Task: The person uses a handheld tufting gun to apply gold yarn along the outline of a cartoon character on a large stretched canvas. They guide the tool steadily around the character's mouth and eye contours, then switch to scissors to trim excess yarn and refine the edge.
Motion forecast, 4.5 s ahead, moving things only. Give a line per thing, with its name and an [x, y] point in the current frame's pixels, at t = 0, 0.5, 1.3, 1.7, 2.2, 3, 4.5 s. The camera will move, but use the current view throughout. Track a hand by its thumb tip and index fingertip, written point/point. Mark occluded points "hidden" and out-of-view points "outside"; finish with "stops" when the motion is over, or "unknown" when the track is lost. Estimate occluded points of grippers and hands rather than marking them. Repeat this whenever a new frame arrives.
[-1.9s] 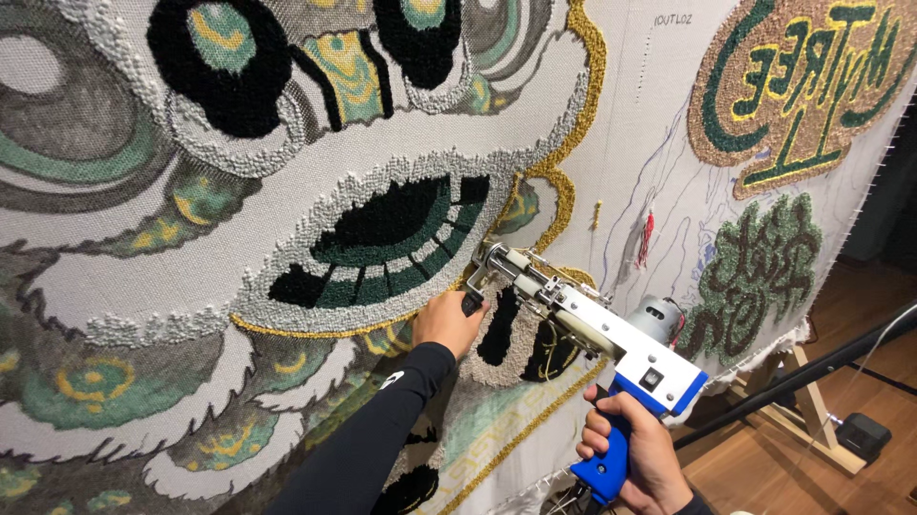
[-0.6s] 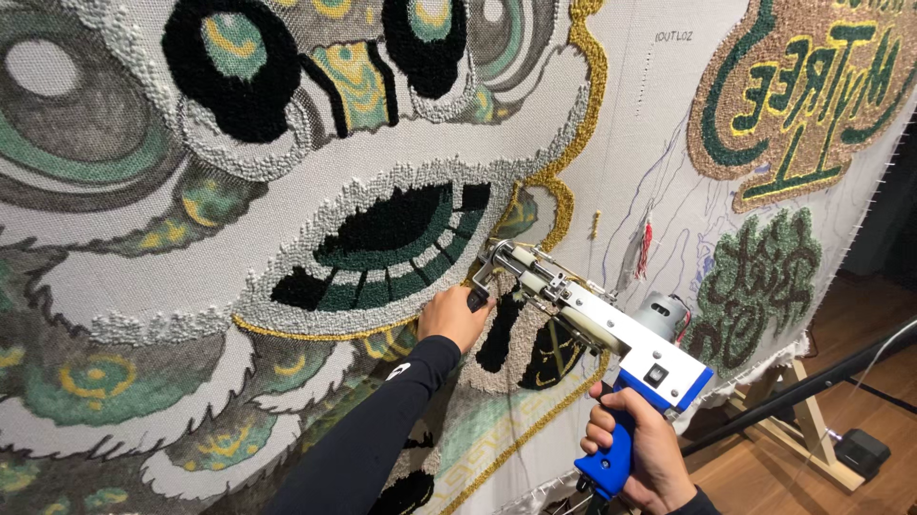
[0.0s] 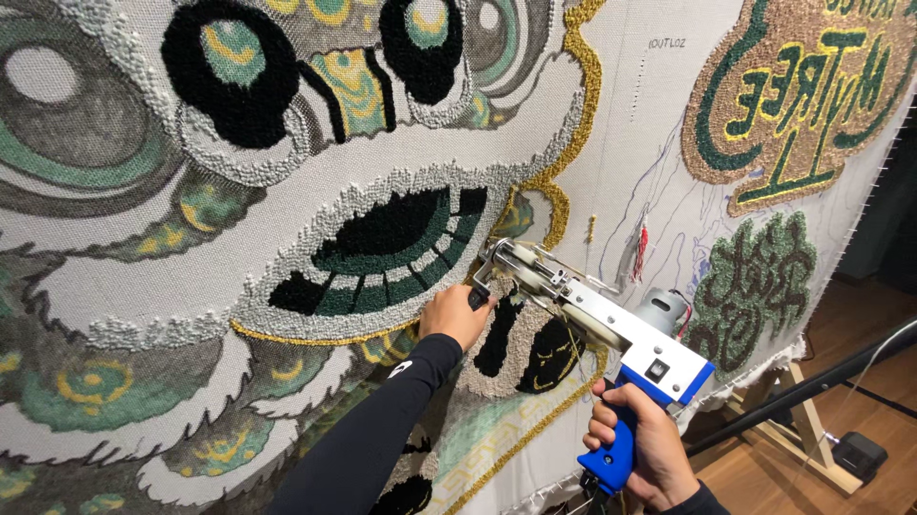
blue and silver tufting gun: [610, 325] [615, 317] [629, 311] [630, 308] [633, 300] [643, 290] [647, 266]
left hand: [496, 298]/[476, 315] [500, 291]/[478, 309] [506, 286]/[486, 297] [508, 281]/[487, 293] [510, 275]/[493, 284] [516, 266]/[499, 281] [524, 253]/[509, 265]
right hand: [612, 393]/[597, 389] [616, 386]/[600, 381] [625, 384]/[608, 378] [627, 379]/[612, 374] [630, 372]/[616, 368] [638, 362]/[620, 357] [646, 348]/[632, 343]

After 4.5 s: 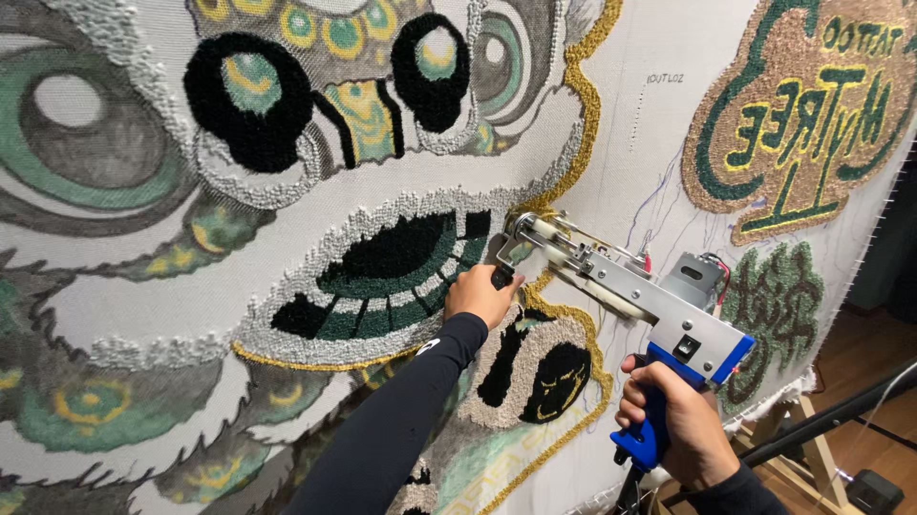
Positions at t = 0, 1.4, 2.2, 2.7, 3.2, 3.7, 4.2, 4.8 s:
blue and silver tufting gun: [639, 293] [669, 296] [736, 348] [765, 370] [676, 410] [639, 415] [627, 416] [615, 414]
left hand: [520, 278]/[506, 290] [545, 283]/[537, 293] [620, 338]/[628, 339] [639, 366]/[636, 364] [557, 404]/[556, 406] [526, 437]/[526, 439] [525, 442]/[521, 445] [515, 449]/[505, 452]
right hand: [638, 374]/[625, 369] [669, 372]/[666, 387] [783, 440]/[767, 454] [816, 470]/[769, 448] [713, 476]/[688, 469] [689, 483]/[658, 484] [680, 483]/[648, 484] [663, 480]/[664, 495]

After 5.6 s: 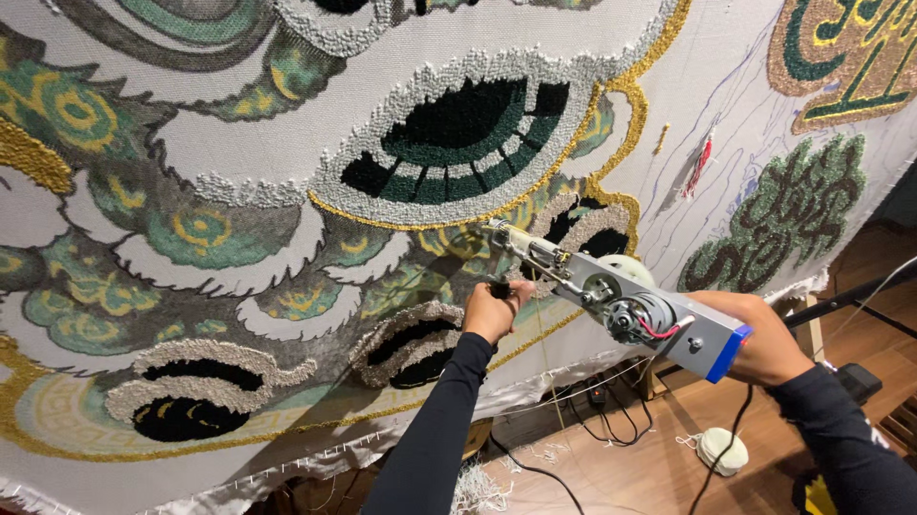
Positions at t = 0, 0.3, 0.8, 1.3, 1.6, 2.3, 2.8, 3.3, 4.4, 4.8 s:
blue and silver tufting gun: [626, 298] [624, 290] [611, 282] [582, 263] [582, 264] [598, 286] [647, 304] [633, 292] [583, 256] [579, 257]
left hand: [532, 284]/[522, 295] [534, 278]/[519, 289] [524, 271]/[509, 286] [475, 266]/[462, 275] [469, 267]/[453, 262] [480, 282]/[466, 277] [508, 303]/[495, 302] [498, 295]/[485, 294] [473, 264]/[457, 259] [470, 262]/[452, 254]
right hand: [687, 341]/[676, 305] [688, 332]/[677, 294] [676, 323]/[665, 282] [647, 288]/[627, 241] [658, 286]/[632, 236] [676, 300]/[641, 254] [727, 321]/[696, 274] [712, 308]/[689, 269] [659, 266]/[632, 225] [660, 254]/[633, 225]

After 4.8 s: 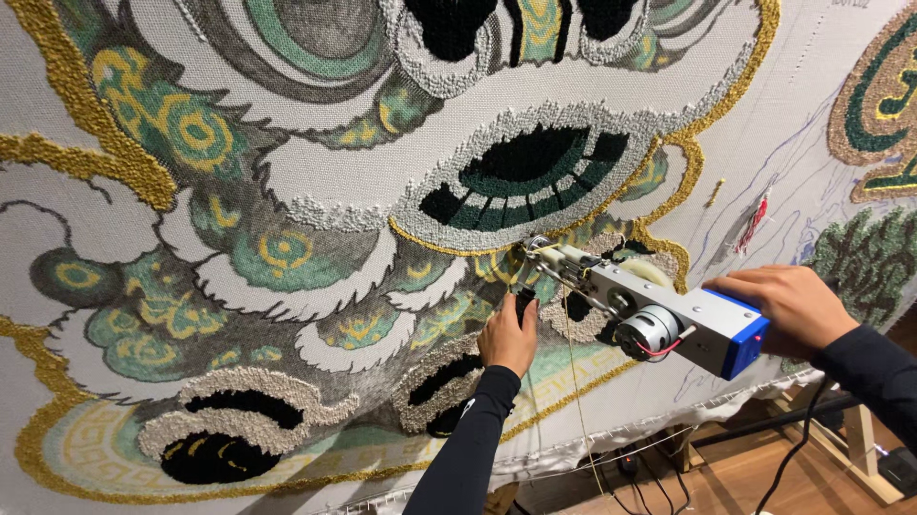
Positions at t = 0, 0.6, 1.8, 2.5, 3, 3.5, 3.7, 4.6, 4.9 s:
blue and silver tufting gun: [648, 306] [648, 307] [643, 314] [634, 314] [630, 315] [627, 311] [627, 312] [615, 303] [611, 304]
left hand: [532, 304]/[510, 294] [529, 307]/[518, 300] [526, 314]/[515, 304] [518, 312]/[505, 302] [509, 314]/[496, 301] [505, 312]/[487, 299] [504, 312]/[483, 299] [492, 312]/[474, 301] [489, 313]/[475, 307]
right hand: [734, 309]/[705, 279] [722, 321]/[696, 281] [723, 329]/[692, 284] [708, 326]/[683, 285] [702, 337]/[679, 294] [693, 339]/[677, 293] [688, 340]/[674, 293] [678, 340]/[672, 292] [677, 337]/[670, 294]

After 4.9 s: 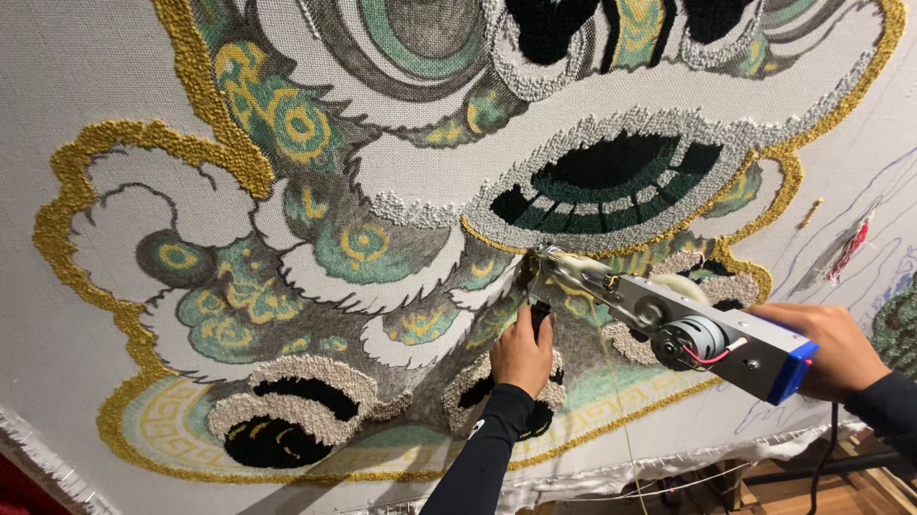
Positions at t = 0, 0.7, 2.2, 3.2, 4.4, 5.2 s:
blue and silver tufting gun: [679, 318] [669, 319] [653, 320] [634, 317] [620, 309] [617, 309]
left hand: [547, 319]/[531, 312] [537, 320]/[520, 310] [523, 314]/[500, 300] [503, 304]/[484, 298] [494, 301]/[473, 291] [488, 300]/[469, 290]
right hand: [751, 357]/[744, 311] [736, 360]/[729, 309] [715, 374]/[715, 332] [691, 378]/[690, 336] [681, 377]/[679, 332] [675, 379]/[671, 336]

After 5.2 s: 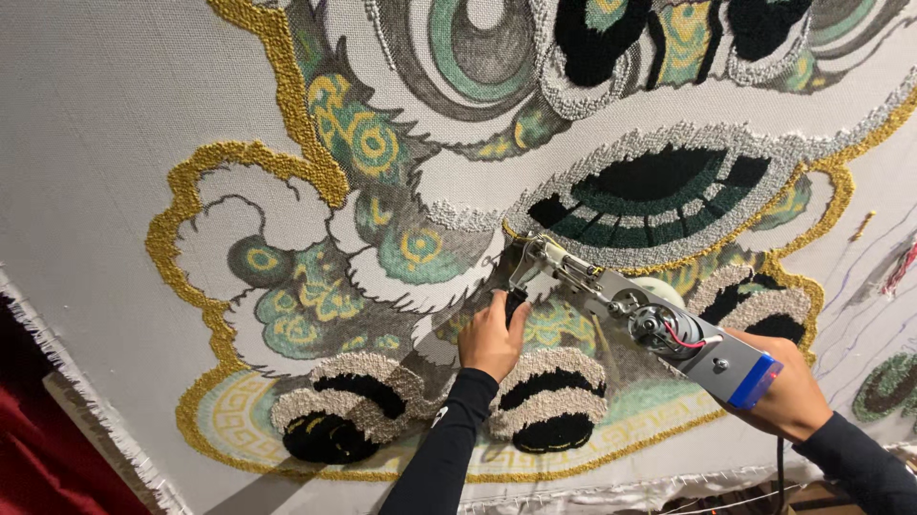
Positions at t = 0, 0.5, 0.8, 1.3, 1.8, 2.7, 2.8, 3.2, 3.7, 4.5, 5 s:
blue and silver tufting gun: [649, 315] [644, 310] [641, 311] [634, 308] [629, 304] [630, 305] [632, 305] [634, 301] [682, 305] [878, 360] outside
left hand: [524, 305]/[506, 296] [518, 303]/[498, 293] [511, 298]/[497, 303] [507, 295]/[490, 298] [503, 289]/[485, 294] [496, 285]/[479, 282] [498, 285]/[478, 283] [499, 282]/[481, 283] [554, 306]/[547, 300] [722, 371]/[740, 361] [815, 391]/[824, 388]
right hand: [709, 384]/[704, 342] [701, 385]/[698, 350] [687, 385]/[691, 359] [677, 385]/[685, 369] [671, 381]/[670, 356] [654, 384]/[658, 361] [654, 385]/[657, 363] [652, 384]/[656, 364] [705, 384]/[697, 362] outside/[872, 408] outside

